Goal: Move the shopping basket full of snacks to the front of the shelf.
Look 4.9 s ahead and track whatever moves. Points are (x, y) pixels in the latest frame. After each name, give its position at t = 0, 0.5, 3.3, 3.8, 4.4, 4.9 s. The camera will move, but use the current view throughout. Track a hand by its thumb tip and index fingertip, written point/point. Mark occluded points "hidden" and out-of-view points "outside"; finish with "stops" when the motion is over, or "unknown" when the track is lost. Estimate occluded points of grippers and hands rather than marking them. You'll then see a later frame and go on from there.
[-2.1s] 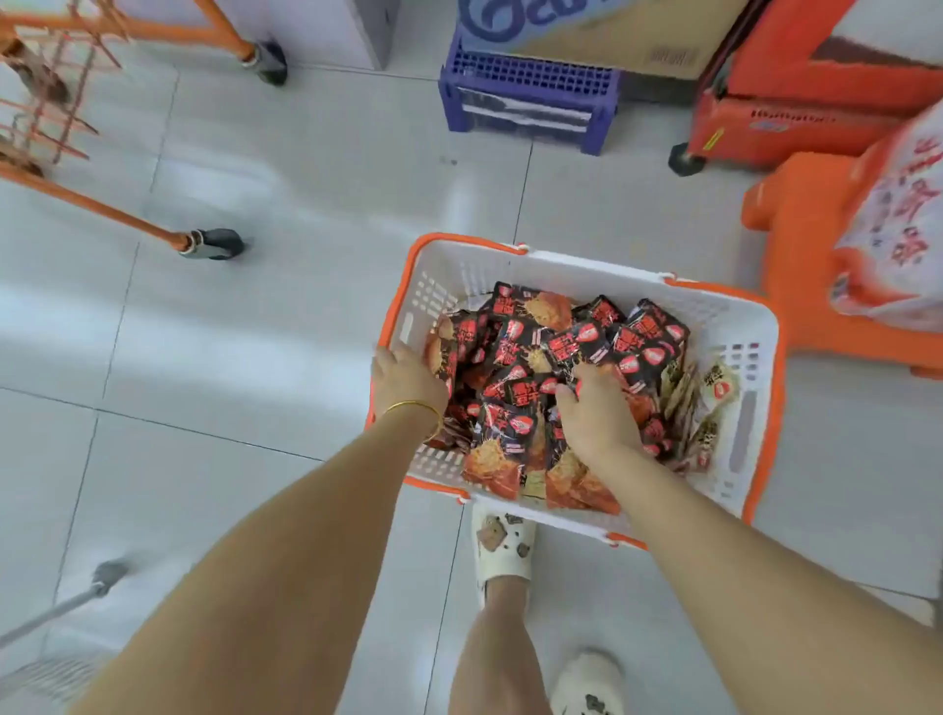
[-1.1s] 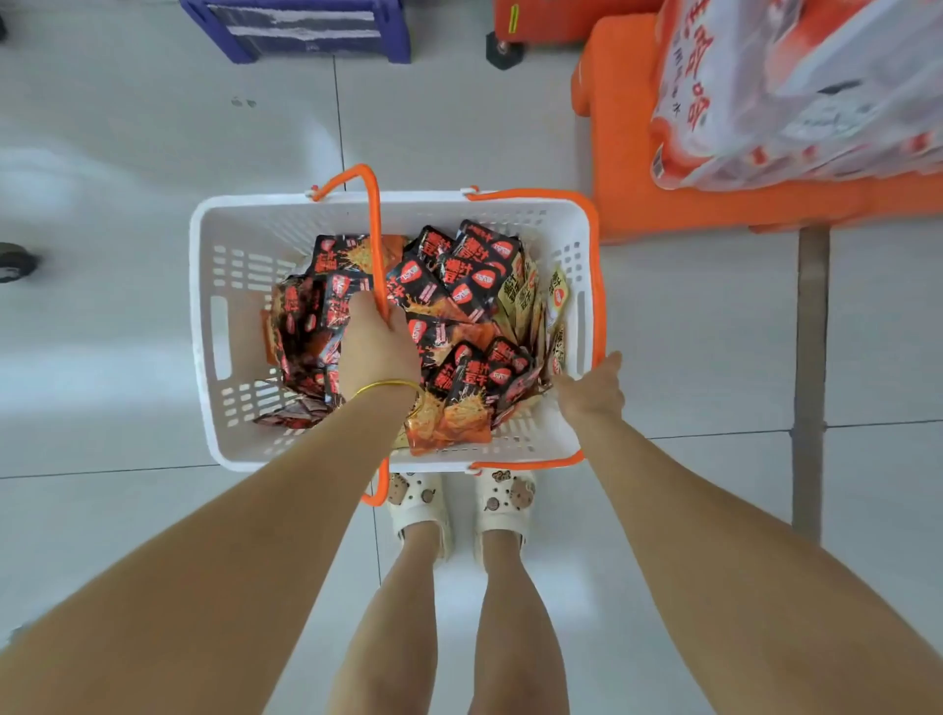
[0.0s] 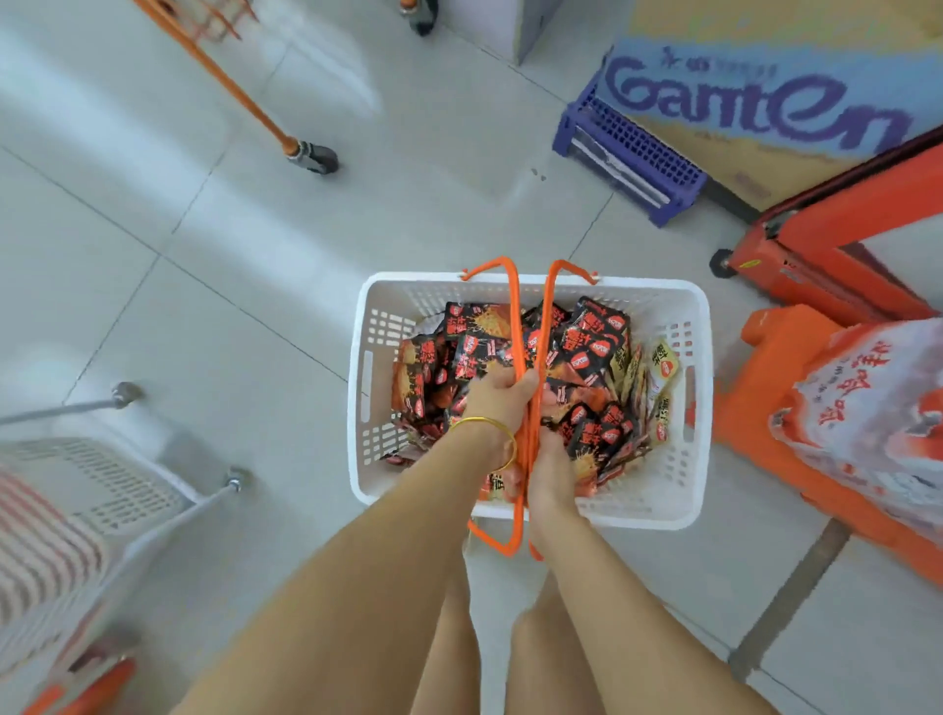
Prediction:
white shopping basket with orange handles: (530, 401) (372, 558) hidden hidden outside outside
left hand: (535, 371)/(545, 382) (302, 584)/(317, 579) unknown
right hand: (536, 426)/(516, 444) (376, 583)/(372, 644) unknown

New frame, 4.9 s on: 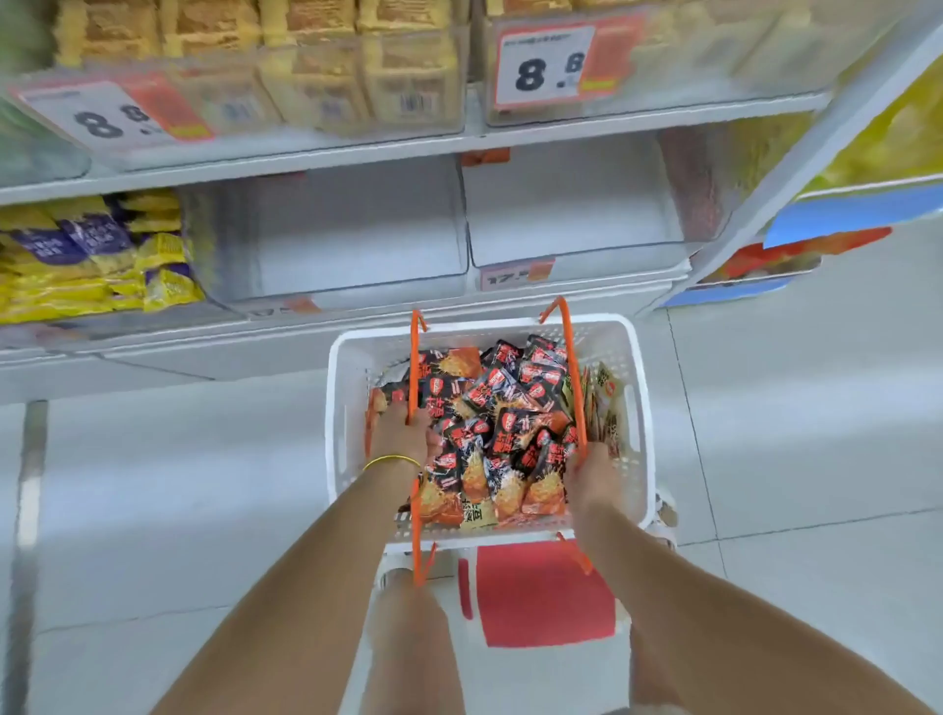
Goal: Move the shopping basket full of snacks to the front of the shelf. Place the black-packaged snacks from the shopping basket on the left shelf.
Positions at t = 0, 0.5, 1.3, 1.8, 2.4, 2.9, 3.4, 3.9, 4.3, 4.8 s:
white shopping basket with orange handles: (491, 432) (510, 410) (486, 417) stops
clear plastic shelf bin: (339, 243) (339, 243) (339, 243) (339, 243) (337, 234) (338, 225) (333, 231) (342, 267) (336, 259) (353, 261)
clear plastic shelf bin: (589, 206) (589, 206) (589, 206) (589, 206) (607, 179) (617, 151) (631, 133) (650, 148) (655, 127) (633, 103)
black and orange snack packet: hidden hidden hidden hidden hidden hidden hidden hidden (481, 419) (472, 401)
left hand: (423, 412)/(430, 407) (443, 405)/(445, 401) (411, 388)/(408, 363) (448, 291)/(454, 270) (452, 272)/(441, 270) (439, 272)/(433, 259) (425, 263)/(433, 270) (435, 307)/(439, 313) (437, 319)/(439, 303) (440, 381)/(447, 378)
right hand: (593, 451)/(571, 467) (578, 425)/(576, 424) (569, 416)/(565, 389) (503, 307)/(490, 298) (478, 266)/(482, 269) (478, 259)/(489, 265) (478, 253)/(482, 261) (484, 302)/(489, 306) (488, 318)/(496, 304) (484, 386)/(478, 366)

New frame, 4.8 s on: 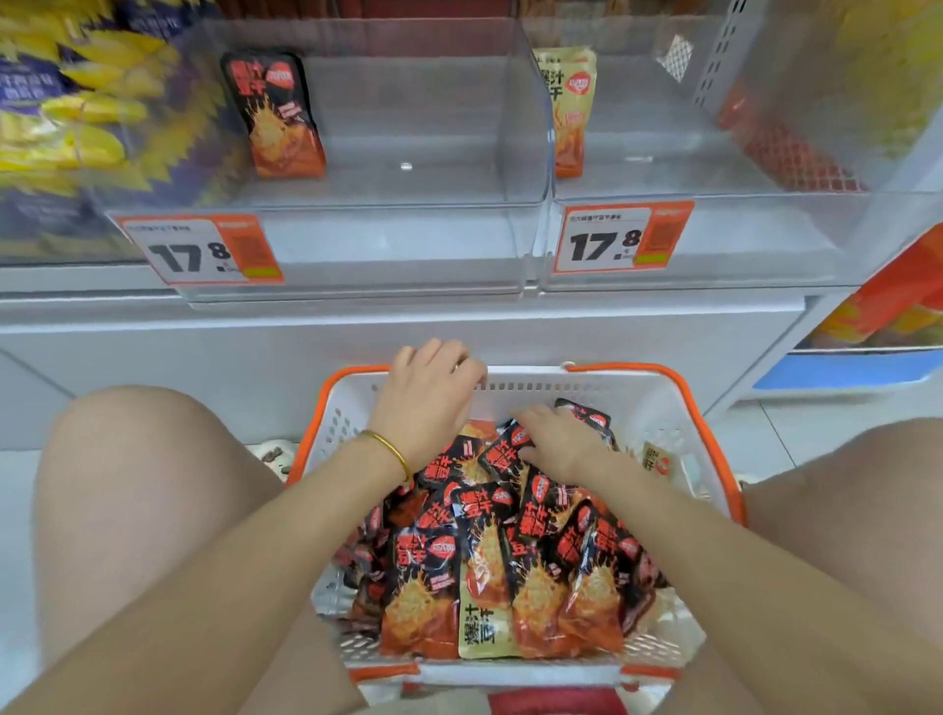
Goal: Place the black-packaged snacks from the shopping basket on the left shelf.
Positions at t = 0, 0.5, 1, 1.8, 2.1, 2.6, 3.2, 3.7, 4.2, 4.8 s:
black and orange snack packet: (504, 457) (478, 429) (327, 163) (277, 123) (281, 123) (274, 121) (274, 121) (274, 121) (274, 121) hidden
black and orange snack packet: hidden hidden hidden hidden hidden hidden (527, 485) (445, 423) (286, 27) (271, 124)
left hand: (459, 385)/(471, 381) (468, 420)/(460, 394) (293, 153)/(266, 126) (247, 165)/(267, 185) (252, 173)/(261, 199) (248, 143)/(254, 143) (419, 370)/(425, 374) (438, 396)/(436, 382) (198, 55)/(211, 95) (215, 163)/(257, 148)
right hand: (524, 442)/(516, 414) (481, 402)/(492, 400) (351, 220)/(348, 189) (289, 148)/(312, 136) (298, 144)/(336, 120) (276, 103)/(292, 74) (504, 489)/(507, 478) (463, 382)/(464, 377) (301, 103)/(295, 69) (285, 154)/(295, 152)

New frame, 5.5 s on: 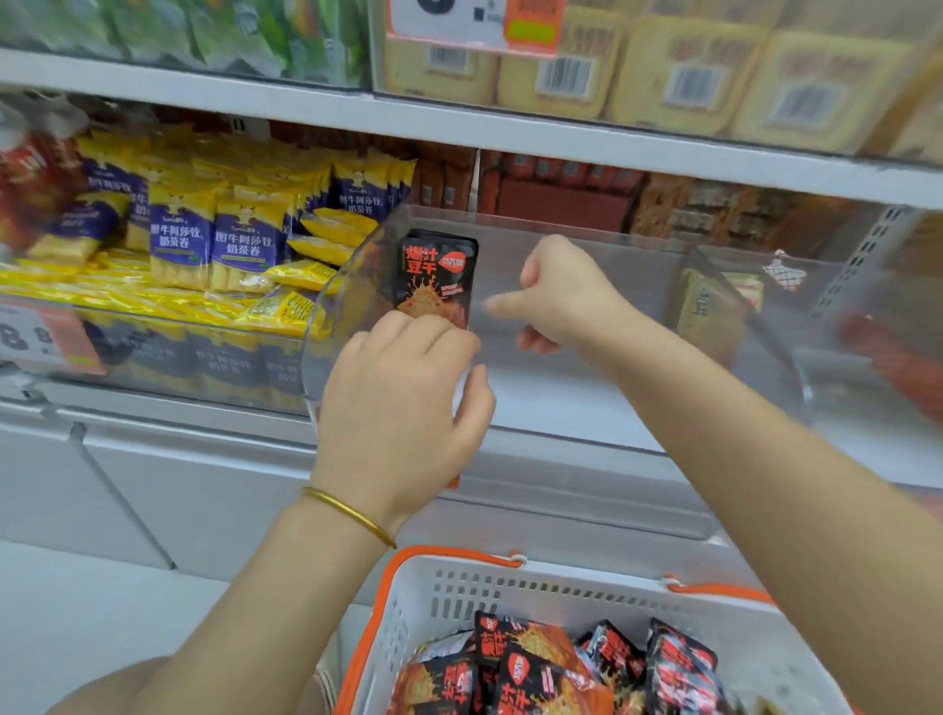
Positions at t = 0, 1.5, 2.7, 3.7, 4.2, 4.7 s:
black and orange snack packet: (548, 687) (618, 601) (435, 288) (452, 301) stops
black and orange snack packet: hidden outside outside outside (635, 706) (583, 312)
left hand: (470, 362)/(458, 361) (627, 572)/(617, 569) (447, 369)/(448, 347) (614, 641)/(613, 639) (628, 664)/(613, 607) (473, 294)/(477, 309)
right hand: (486, 301)/(521, 286) (690, 663)/(651, 616) (452, 317)/(462, 309) (660, 706)/(683, 659) (648, 658)/(657, 647) (576, 335)/(590, 325)

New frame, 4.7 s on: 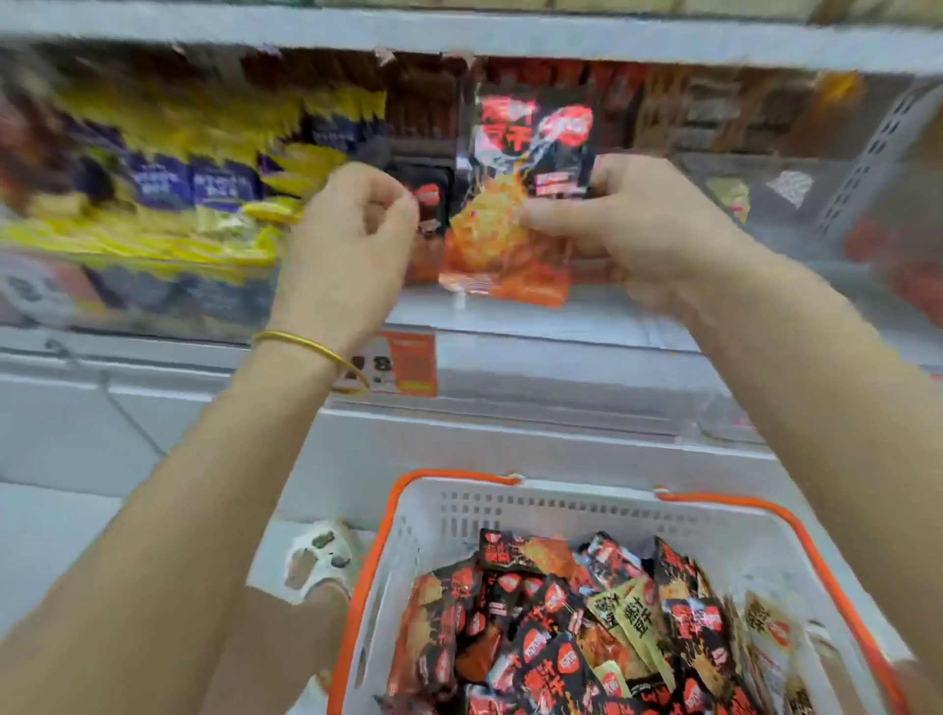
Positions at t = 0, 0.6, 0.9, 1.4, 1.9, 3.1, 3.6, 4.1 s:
black and orange snack packet: (516, 199) (414, 230) (413, 229) (406, 223) (406, 223) (406, 223) hidden hidden
black and orange snack packet: (700, 649) (700, 649) (700, 649) (700, 649) (694, 629) (494, 186) (410, 235) (404, 236)
left hand: (415, 195)/(421, 210) (401, 287)/(405, 260) (399, 283)/(405, 263) (494, 301)/(500, 300) (614, 533)/(614, 534) (413, 225)/(409, 246) (409, 280)/(407, 282) (409, 274)/(407, 281)
right hand: (517, 227)/(525, 213) (425, 245)/(436, 239) (406, 254)/(438, 243) (540, 275)/(571, 269) (701, 624)/(695, 600) (493, 217)/(495, 201) (432, 246)/(436, 243) (413, 265)/(440, 256)

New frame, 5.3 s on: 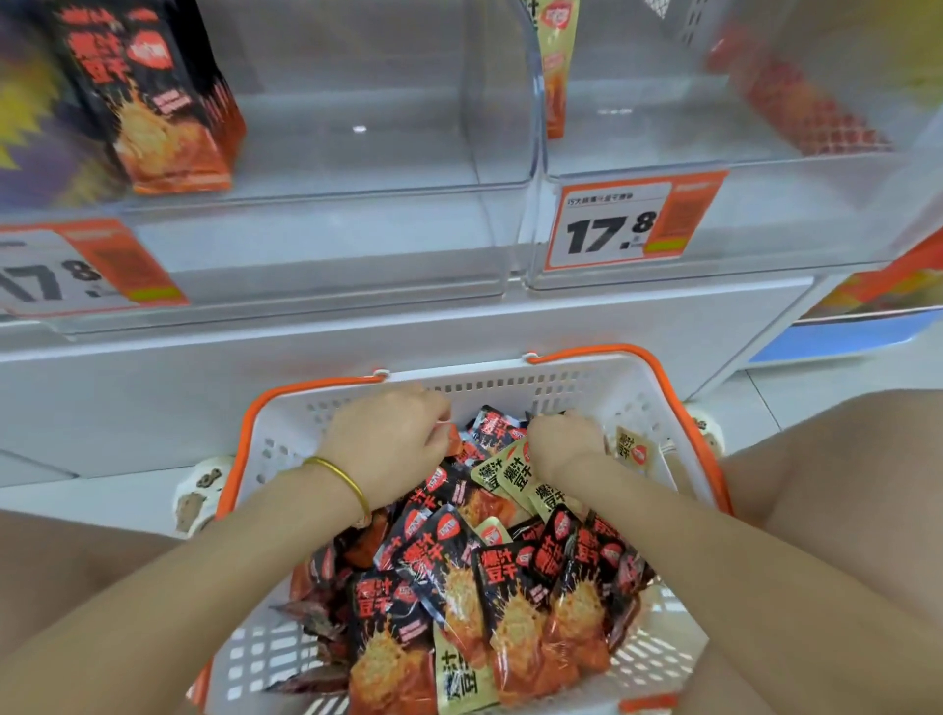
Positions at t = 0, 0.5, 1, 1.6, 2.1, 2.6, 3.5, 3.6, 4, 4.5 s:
black and orange snack packet: (551, 457) (411, 453) (274, 214) (159, 105) (152, 102) (148, 103) (150, 100) (149, 97) (145, 118) (145, 118)
left hand: (447, 410)/(441, 416) (394, 422)/(399, 408) (148, 134)/(124, 97) (85, 146)/(118, 166) (99, 142)/(120, 156) (92, 131)/(118, 160) (86, 124)/(120, 157) (84, 119)/(116, 162) (39, 102)/(82, 148) (417, 411)/(413, 412)
right hand: (547, 449)/(543, 446) (413, 473)/(409, 419) (267, 197)/(263, 190) (163, 141)/(187, 116) (163, 143)/(203, 90) (166, 154)/(198, 112) (170, 151)/(212, 109) (172, 154)/(213, 111) (130, 86)/(138, 29) (535, 453)/(529, 448)

